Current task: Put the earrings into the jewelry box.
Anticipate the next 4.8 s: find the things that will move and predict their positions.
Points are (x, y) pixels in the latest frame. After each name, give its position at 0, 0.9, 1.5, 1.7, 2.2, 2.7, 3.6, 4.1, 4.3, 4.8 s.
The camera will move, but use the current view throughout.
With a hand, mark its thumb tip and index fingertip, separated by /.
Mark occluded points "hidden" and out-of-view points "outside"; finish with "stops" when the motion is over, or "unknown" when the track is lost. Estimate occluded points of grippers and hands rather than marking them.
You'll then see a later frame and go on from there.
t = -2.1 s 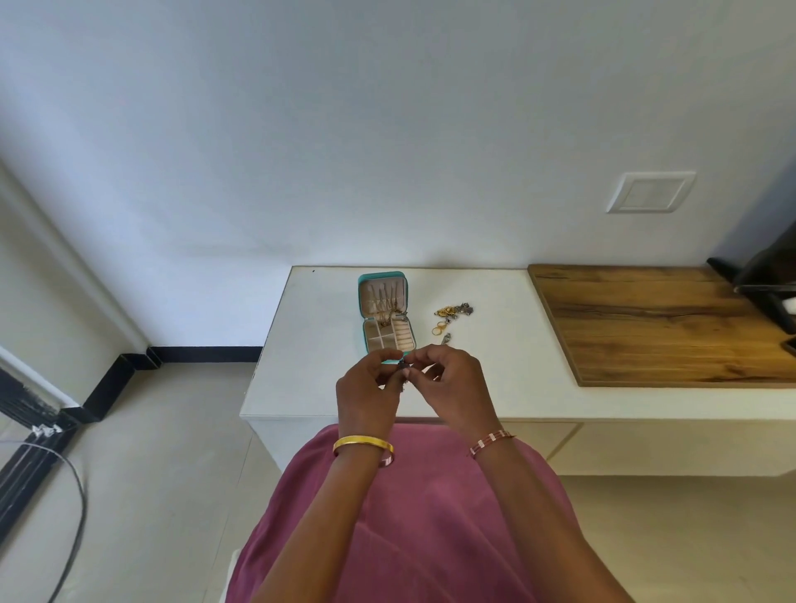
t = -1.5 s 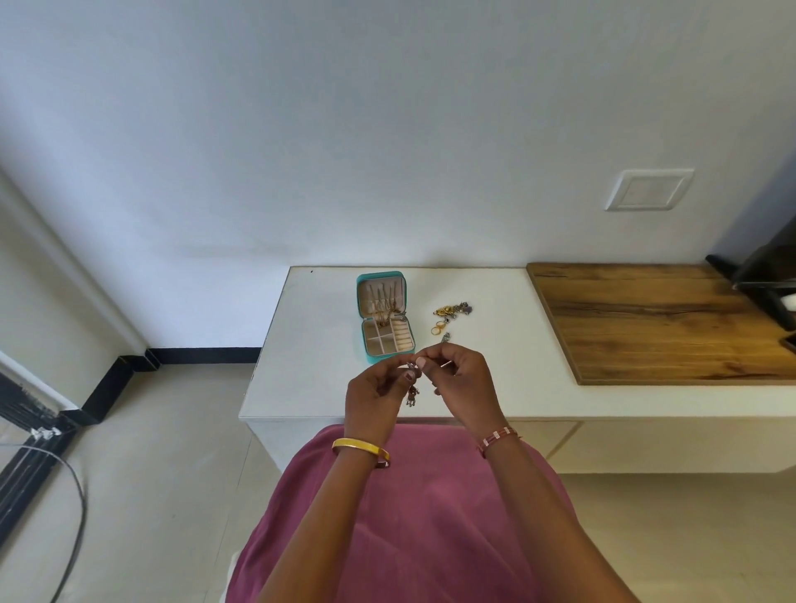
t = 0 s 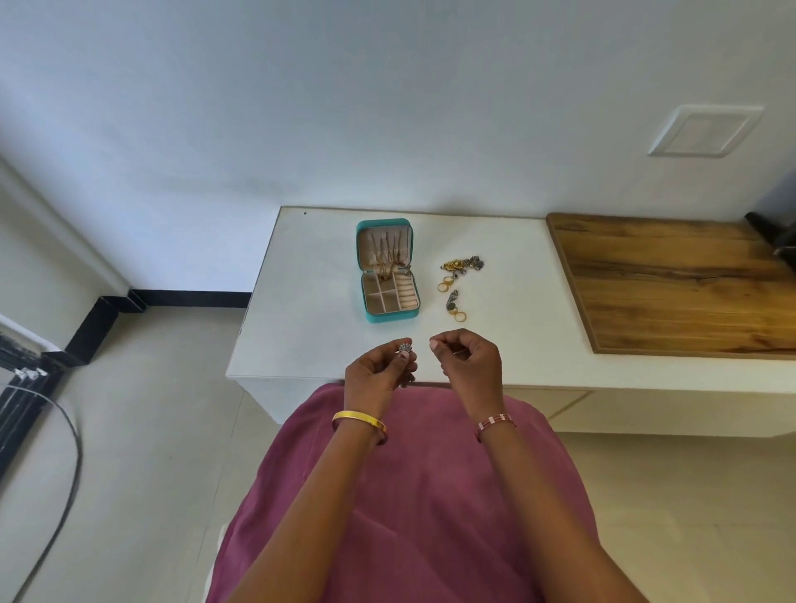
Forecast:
silver dangling earring: (405, 361) (412, 339) (412, 334) (413, 332) (410, 330) (410, 331) (387, 305) (371, 288) (371, 292) (372, 302)
silver dangling earring: (453, 300) (453, 300) (447, 294) (444, 282) (425, 323) (414, 329) (390, 306) (374, 288) (374, 292) (375, 303)
left hand: (406, 354)/(406, 337) (407, 330)/(407, 319) (406, 325)/(409, 315) (406, 322)/(409, 313) (404, 322)/(407, 311) (408, 325)/(412, 314) (383, 302)/(384, 291) (367, 284)/(368, 279) (370, 289)/(369, 286) (362, 299)/(360, 294)
right hand: (432, 342)/(430, 341) (457, 305)/(458, 295) (454, 291)/(454, 288) (452, 280)/(452, 276) (427, 310)/(426, 309) (419, 316)/(417, 311) (389, 294)/(390, 290) (375, 281)/(376, 277) (375, 288)/(377, 285) (399, 290)/(396, 283)

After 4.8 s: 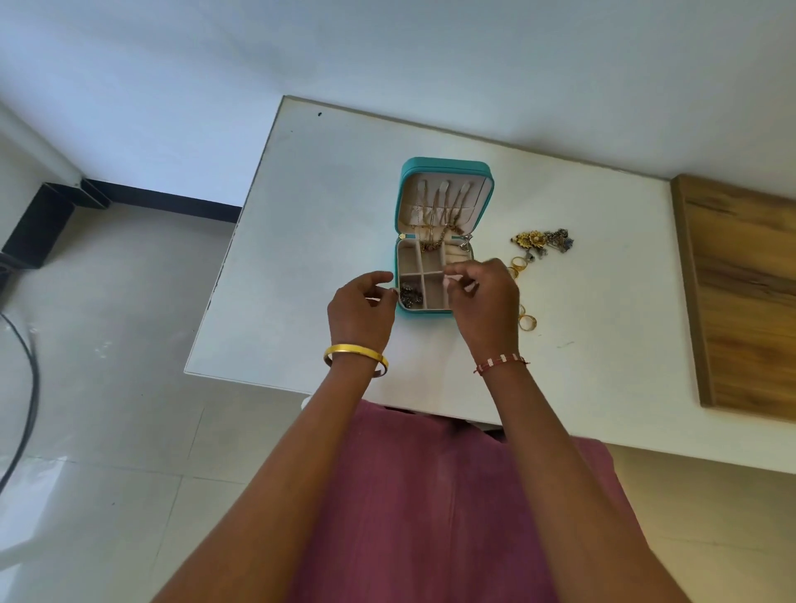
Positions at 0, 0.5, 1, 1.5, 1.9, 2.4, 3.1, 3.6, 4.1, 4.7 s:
silver earring with blue stone: (563, 244) (563, 244) (563, 244) (548, 260) (536, 273) (520, 290) (552, 333) (561, 381) (560, 506) (576, 573)
gold ornate earring: (537, 239) (537, 239) (537, 239) (533, 234) (498, 282) (496, 301) stops
gold ornate earring: (524, 240) (524, 240) (524, 240) (524, 240) (490, 276) (486, 294) stops
metal wire-frame earrings: (553, 237) (553, 237) (553, 237) (527, 254) (507, 266) (511, 292) stops
left hand: (393, 286)/(391, 273) (393, 300)/(390, 283) (473, 281)/(486, 268) (506, 279)/(522, 267) (496, 306)/(510, 296) (484, 328)/(500, 318) (494, 345)/(520, 332) (528, 380)/(543, 348) (556, 469)/(591, 482) (572, 504)/(599, 514)
right hand: (450, 278)/(447, 265) (464, 300)/(470, 282) (553, 272)/(552, 263) (553, 255)/(539, 218) (525, 307)/(510, 265) (524, 293)/(526, 280) (554, 312)/(560, 312) (578, 377)/(578, 376) (586, 471)/(591, 486) (594, 529)/(623, 550)

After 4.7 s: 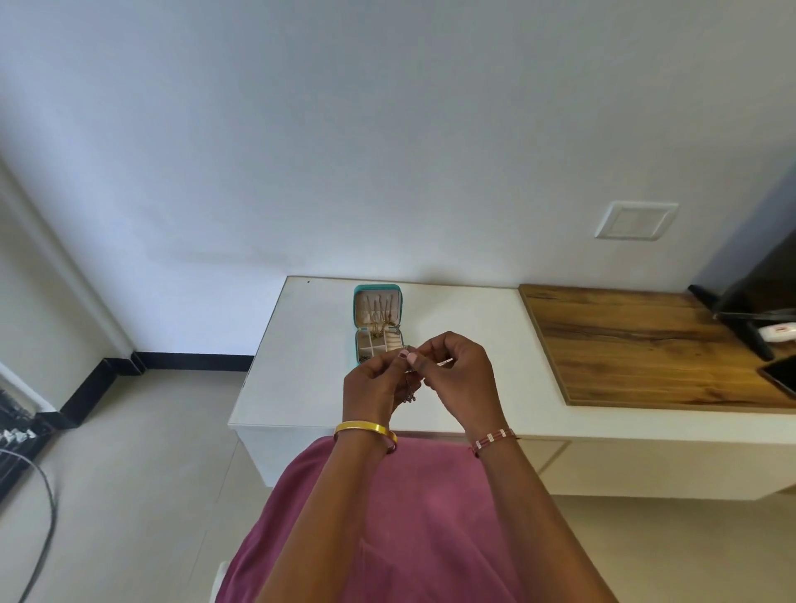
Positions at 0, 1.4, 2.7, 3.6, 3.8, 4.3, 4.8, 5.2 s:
silver earring with blue stone: (408, 370) (413, 378) (402, 377) (402, 390) stops
left hand: (408, 356)/(414, 354) (411, 367)/(418, 346) (397, 370)/(397, 347) (398, 373)/(401, 361) (399, 376)/(405, 363) (400, 372)/(402, 363) (399, 380)/(404, 373) (399, 383)/(404, 376)
right hand: (408, 351)/(416, 354) (425, 359)/(422, 361) (397, 380)/(400, 373) (407, 391)/(410, 387) (416, 392)/(414, 388) (436, 375)/(431, 374) (430, 360)/(433, 359) (440, 354)/(439, 355)

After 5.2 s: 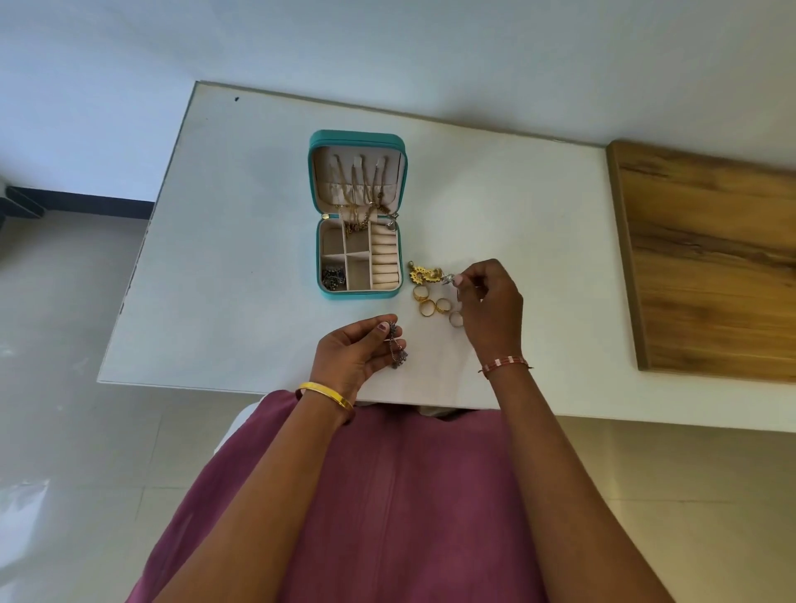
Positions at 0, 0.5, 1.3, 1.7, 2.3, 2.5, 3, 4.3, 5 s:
silver earring with blue stone: (397, 344) (396, 343) (395, 345) (396, 346) (396, 377) (405, 381) (409, 530) (430, 563) (433, 520)
silver earring with blue stone: (451, 280) (435, 352) (449, 356) (441, 362) (425, 374) (425, 392) (440, 516) (449, 550) (445, 516)
left hand: (388, 328)/(397, 318) (388, 328)/(395, 314) (388, 330)/(396, 318) (388, 331)/(395, 318) (392, 360)/(403, 342) (401, 357)/(416, 337) (411, 445)/(426, 431) (424, 496)/(440, 487) (409, 488)/(434, 497)
right hand: (462, 278)/(460, 280) (441, 337)/(443, 336) (461, 351)/(455, 344) (435, 354)/(437, 344) (425, 351)/(423, 353) (432, 364)/(432, 365) (448, 473)/(437, 512) (444, 481)/(433, 500) (448, 467)/(436, 487)

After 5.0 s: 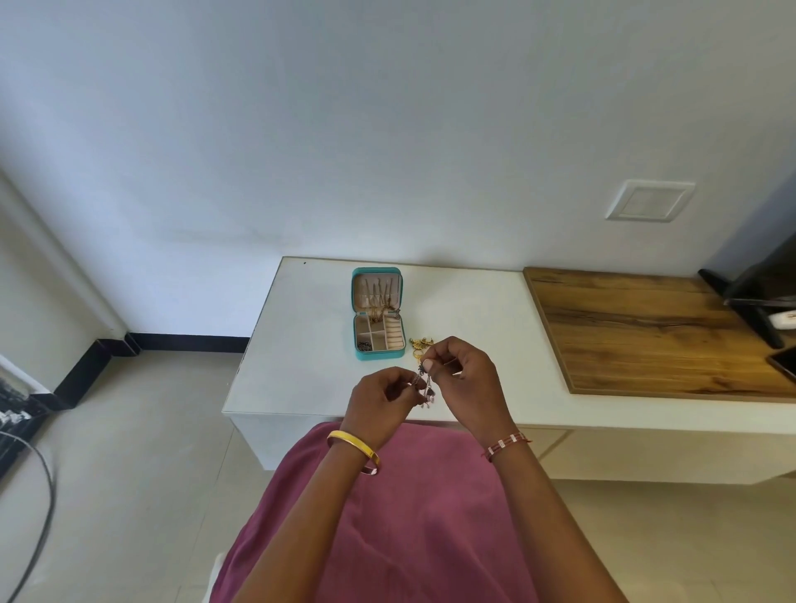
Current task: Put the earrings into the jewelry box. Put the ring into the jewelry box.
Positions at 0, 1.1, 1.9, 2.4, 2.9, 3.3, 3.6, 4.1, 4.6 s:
silver earring with blue stone: (424, 384) (397, 366) (378, 340) stops
silver earring with blue stone: (429, 384) (401, 367) (380, 341) stops
gold ornate earring: hidden hidden hidden hidden (424, 341) (426, 335) (427, 348) (404, 364) (406, 369)
left hand: (414, 387)/(425, 384) (374, 372)/(387, 362) (364, 356)/(370, 342) (370, 362)/(377, 350) (400, 367)/(408, 356) (400, 370)/(409, 359) (402, 372)/(411, 361) (396, 363)/(402, 357) (402, 370)/(405, 360)
right hand: (427, 360)/(422, 360) (407, 349)/(402, 346) (381, 328)/(378, 327) (413, 333)/(410, 329) (426, 343)/(427, 330) (432, 335)/(431, 330) (433, 341)/(430, 338) (410, 361)/(406, 351) (411, 366)/(408, 356)

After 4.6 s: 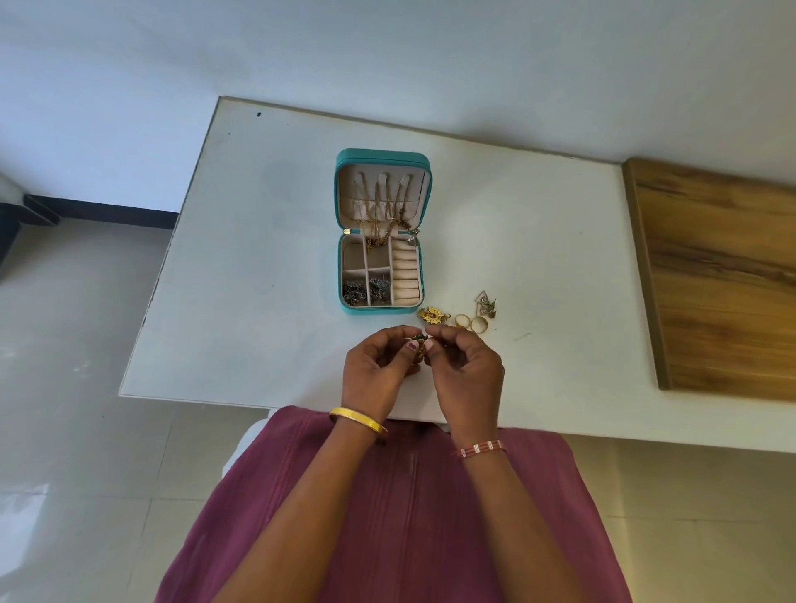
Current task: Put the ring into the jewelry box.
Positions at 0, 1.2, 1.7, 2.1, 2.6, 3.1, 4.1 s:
gold ornate earring: (420, 347) (411, 336) (409, 333) (408, 339) (404, 336) (402, 335) (381, 386)
gold ornate earring: (433, 316) (433, 316) (433, 316) (433, 316) (433, 316) (441, 308) (406, 412)
left hand: (414, 344)/(420, 330) (403, 336)/(405, 325) (398, 338)/(402, 328) (400, 345)/(417, 325) (403, 334)/(407, 322) (399, 331)/(404, 322) (382, 383)/(389, 371)
right hand: (429, 341)/(426, 322) (412, 345)/(417, 334) (415, 343)/(417, 327) (418, 345)/(417, 328) (435, 320)/(441, 297) (447, 310)/(446, 302) (409, 386)/(410, 382)

